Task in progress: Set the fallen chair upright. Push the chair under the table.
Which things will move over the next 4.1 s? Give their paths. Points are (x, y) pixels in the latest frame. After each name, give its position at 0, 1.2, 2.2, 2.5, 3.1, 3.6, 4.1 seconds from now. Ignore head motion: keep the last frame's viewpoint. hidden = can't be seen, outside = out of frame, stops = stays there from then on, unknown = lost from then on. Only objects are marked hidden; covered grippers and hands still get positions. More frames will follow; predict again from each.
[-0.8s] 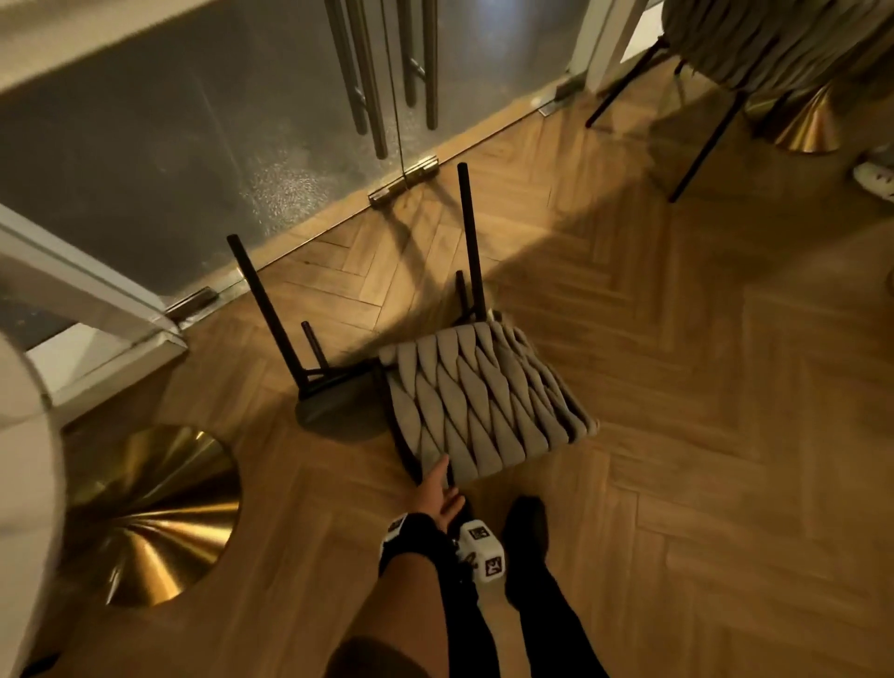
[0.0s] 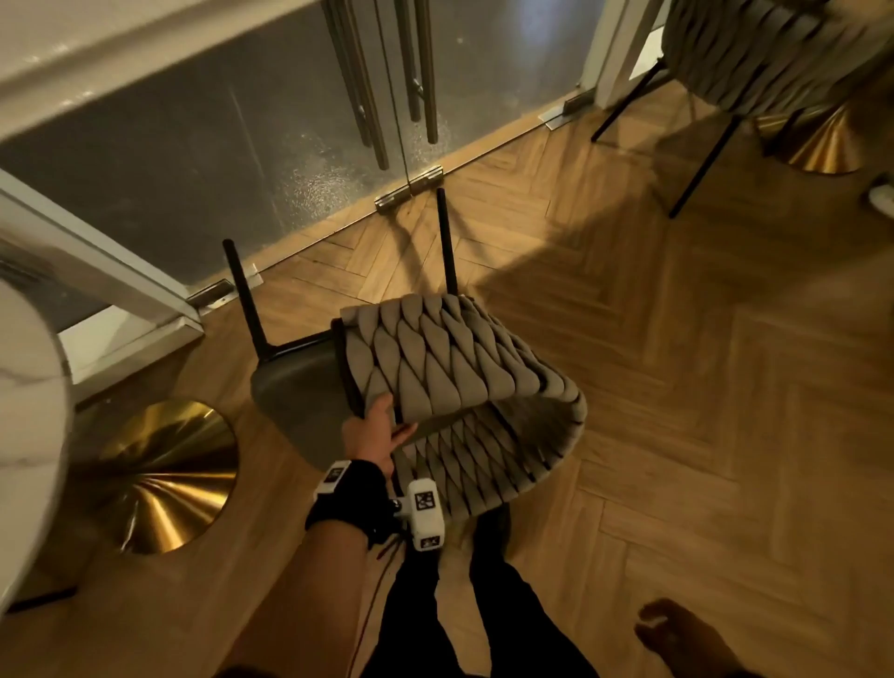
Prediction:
gray woven-back chair: hidden (418, 381) (408, 327) (410, 318) (392, 337) (384, 335) (373, 352)

